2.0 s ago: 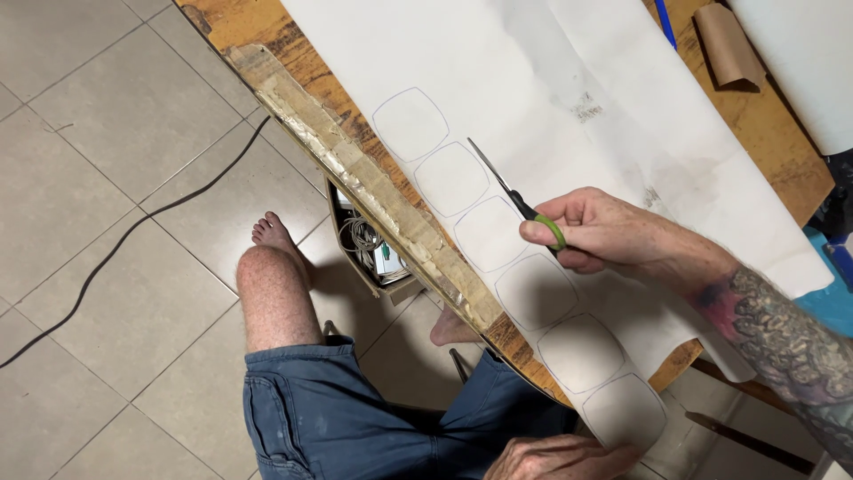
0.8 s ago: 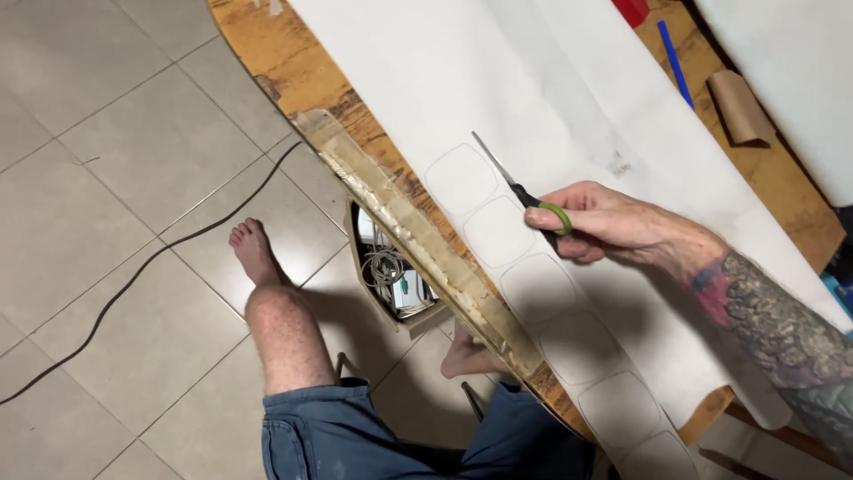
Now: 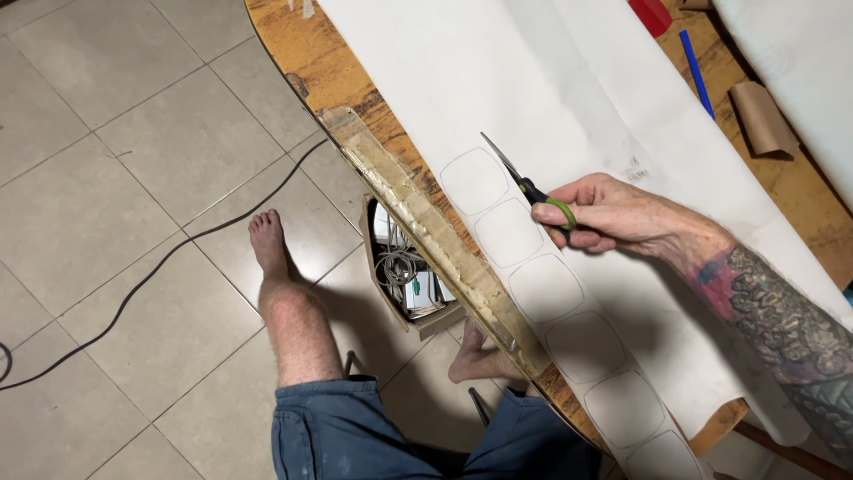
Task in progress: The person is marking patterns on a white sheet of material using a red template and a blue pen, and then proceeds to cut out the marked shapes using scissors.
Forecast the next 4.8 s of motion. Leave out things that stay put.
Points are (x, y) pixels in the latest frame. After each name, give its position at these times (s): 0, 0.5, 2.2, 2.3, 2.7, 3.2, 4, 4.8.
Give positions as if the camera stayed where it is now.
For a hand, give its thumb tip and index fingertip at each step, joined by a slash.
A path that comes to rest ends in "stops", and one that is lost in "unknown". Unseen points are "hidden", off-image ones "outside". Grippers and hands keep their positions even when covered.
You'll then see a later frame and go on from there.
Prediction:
green and black scissors: (530, 191) (548, 192) hidden (424, 288) (370, 178) (396, 165) (408, 148) (417, 138)
left hand: (269, 220)/(269, 213) (251, 129)/(255, 108) (435, 132)/(451, 122) (430, 131)/(440, 128) (411, 117)/(421, 122) (424, 105)/(420, 106) (422, 99)/(421, 103) (421, 94)/(420, 99)

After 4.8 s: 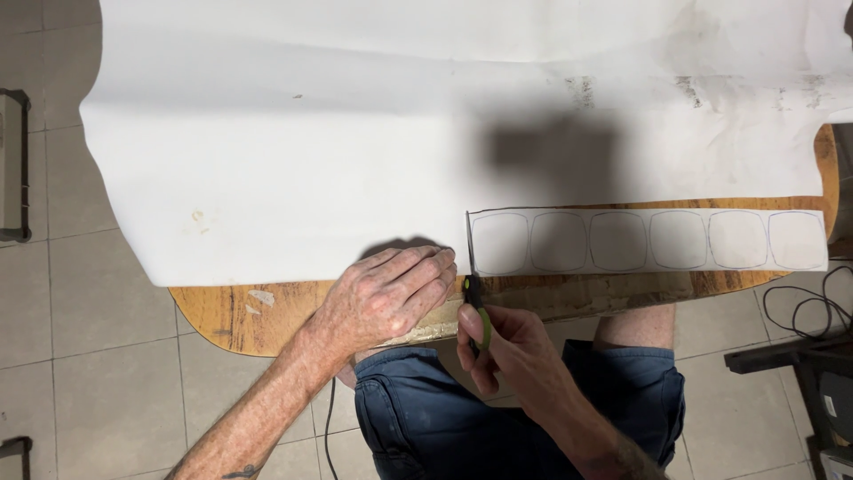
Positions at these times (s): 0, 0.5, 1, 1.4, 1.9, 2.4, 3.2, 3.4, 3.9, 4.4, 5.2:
green and black scissors: (473, 289) (477, 270) (476, 264) (477, 272) (731, 329) outside outside (801, 375) (736, 335) (729, 327) (722, 324)
white strip with drawn outlines: (648, 241) (648, 241) (648, 241) (648, 241) (621, 248) (567, 245) (547, 263) (539, 262) (527, 268) (516, 273) (516, 274)
left hand: (449, 272)/(449, 273) (452, 283)/(452, 277) (452, 287)/(449, 281) (453, 281)/(449, 277) (544, 276)/(539, 246) (727, 318)/(743, 257) (771, 280)/(735, 273) (748, 273)/(719, 253) (722, 280)/(687, 257) stops
right hand: (461, 310)/(467, 353) (466, 289)/(466, 334) (463, 289)/(466, 329) (461, 300)/(462, 348) (745, 367)/(676, 357) (838, 263)/outside outside (779, 393)/(767, 379) (718, 371)/(710, 362) (711, 360)/(699, 348) (710, 356)/(701, 352)

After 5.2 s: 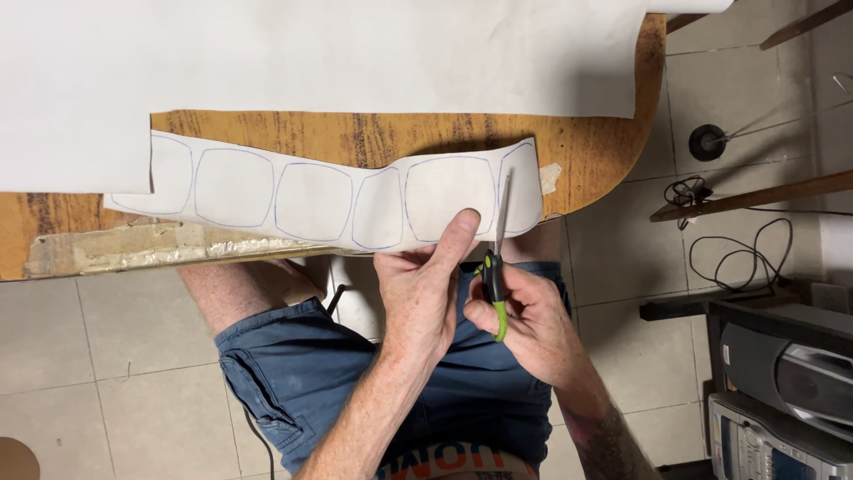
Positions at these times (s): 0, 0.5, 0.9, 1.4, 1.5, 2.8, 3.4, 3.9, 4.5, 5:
green and black scissors: (493, 267) (500, 264) (509, 260) (507, 249) stops
white strip with drawn outlines: (341, 203) (343, 201) (359, 179) (372, 193) (369, 197) (367, 206) (369, 207) stops
left hand: (471, 218)/(450, 192) (470, 207)/(448, 179) (499, 192)/(466, 155) (475, 206)/(458, 179) (473, 214)/(460, 191) (472, 216)/(462, 195) (471, 214)/(462, 193) (473, 209)/(463, 183) (473, 208)/(464, 189) (471, 199)/(444, 159)
right hand: (467, 302)/(467, 298) (473, 300)/(476, 300) (476, 296)/(478, 285) (470, 286)/(468, 273) (471, 286)/(469, 272) (471, 286)/(474, 279) (473, 285)/(475, 279) (474, 288)/(472, 282) (473, 291)/(479, 291) (475, 291)/(482, 293)

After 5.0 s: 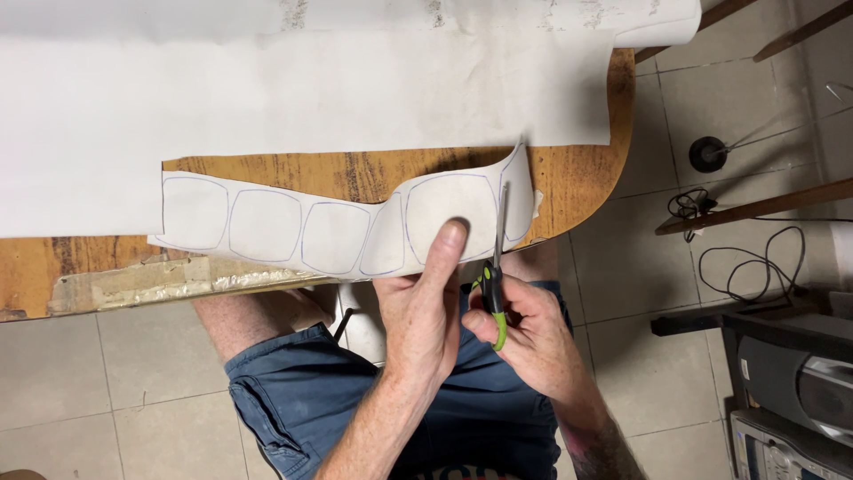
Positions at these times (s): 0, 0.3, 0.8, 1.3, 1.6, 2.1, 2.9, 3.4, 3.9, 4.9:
green and black scissors: (492, 276) (491, 277) (488, 279) (489, 278) (491, 278) (501, 269) (501, 261) stops
left hand: (453, 230)/(429, 192) (439, 218)/(420, 183) (435, 217)/(414, 181) (434, 217)/(419, 183) (436, 215)/(419, 182) (450, 213)/(431, 187) (453, 209)/(433, 183) stops
right hand: (466, 315)/(475, 316) (463, 316)/(473, 320) (462, 316)/(472, 322) (462, 315)/(474, 324) (463, 313)/(474, 321) (472, 311)/(471, 303) (473, 299)/(472, 294) stops

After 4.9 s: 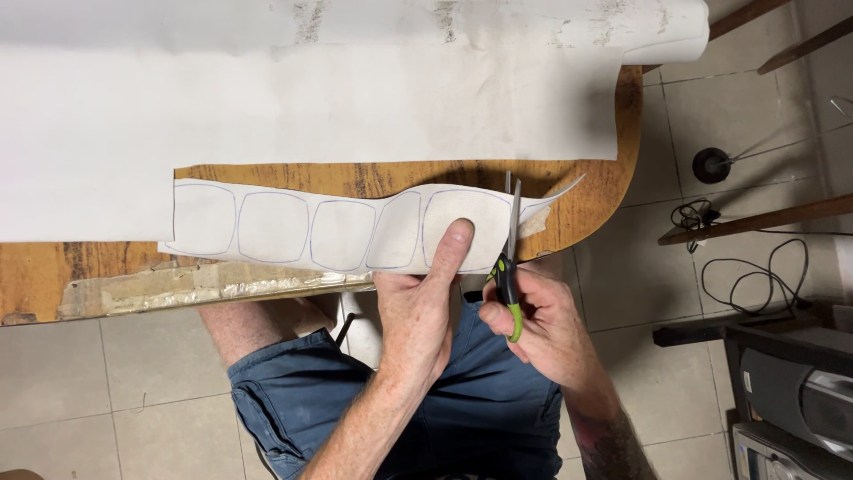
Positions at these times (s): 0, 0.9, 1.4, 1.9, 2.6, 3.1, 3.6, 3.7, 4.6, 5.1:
green and black scissors: (507, 269) (509, 267) (507, 263) (516, 261) (557, 272) (543, 297) (628, 91) (591, 170) (488, 344) (479, 304)
white strip with drawn outlines: (368, 233) (368, 230) (364, 232) (362, 237) (332, 237) (312, 237) (312, 250) (315, 244) (380, 253) (377, 257)
small white square piece: hidden hidden hidden hidden (518, 240) (508, 235) (491, 114) stops
left hand: (463, 219)/(448, 198) (466, 212)/(449, 195) (463, 209)/(446, 190) (468, 232)/(449, 209) (434, 228)/(429, 204) (361, 244)/(385, 219) (385, 253)/(401, 229) (411, 253)/(415, 231) (428, 252)/(453, 245) (422, 262)/(475, 271)
right hand: (483, 306)/(481, 305) (485, 294)/(496, 312) (482, 298)/(493, 316) (484, 299)/(490, 307) (522, 287)/(539, 275) (523, 278)/(528, 278) (548, 103)/(591, 98) (511, 198)/(547, 177) (461, 388)/(457, 377) (439, 348)/(456, 348)

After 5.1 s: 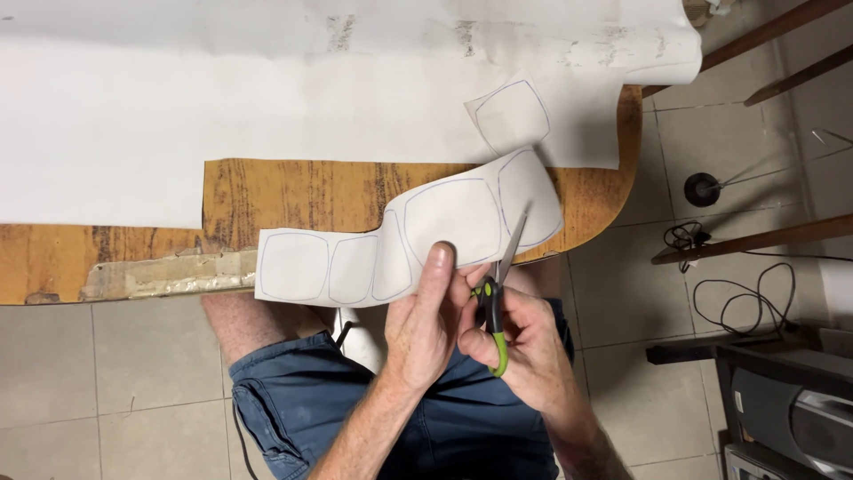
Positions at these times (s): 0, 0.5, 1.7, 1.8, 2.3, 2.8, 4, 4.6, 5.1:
green and black scissors: (493, 293) (492, 290) (492, 292) (493, 292) (492, 291) (494, 291) (502, 296) (510, 287) (510, 286)
left hand: (440, 252)/(489, 264) (442, 253)/(475, 239) (443, 255)/(470, 241) (444, 254)/(463, 267) (440, 254)/(465, 233) (439, 255)/(463, 222) (450, 248)/(481, 204) (455, 261)/(488, 236) (454, 259)/(487, 234)
right hand: (456, 333)/(469, 336) (456, 329)/(466, 327) (458, 328)/(467, 327) (460, 328)/(468, 329) (458, 325)/(474, 338) (459, 325)/(485, 345) (468, 333)/(482, 344) (471, 323)/(483, 338) (475, 321)/(486, 332)

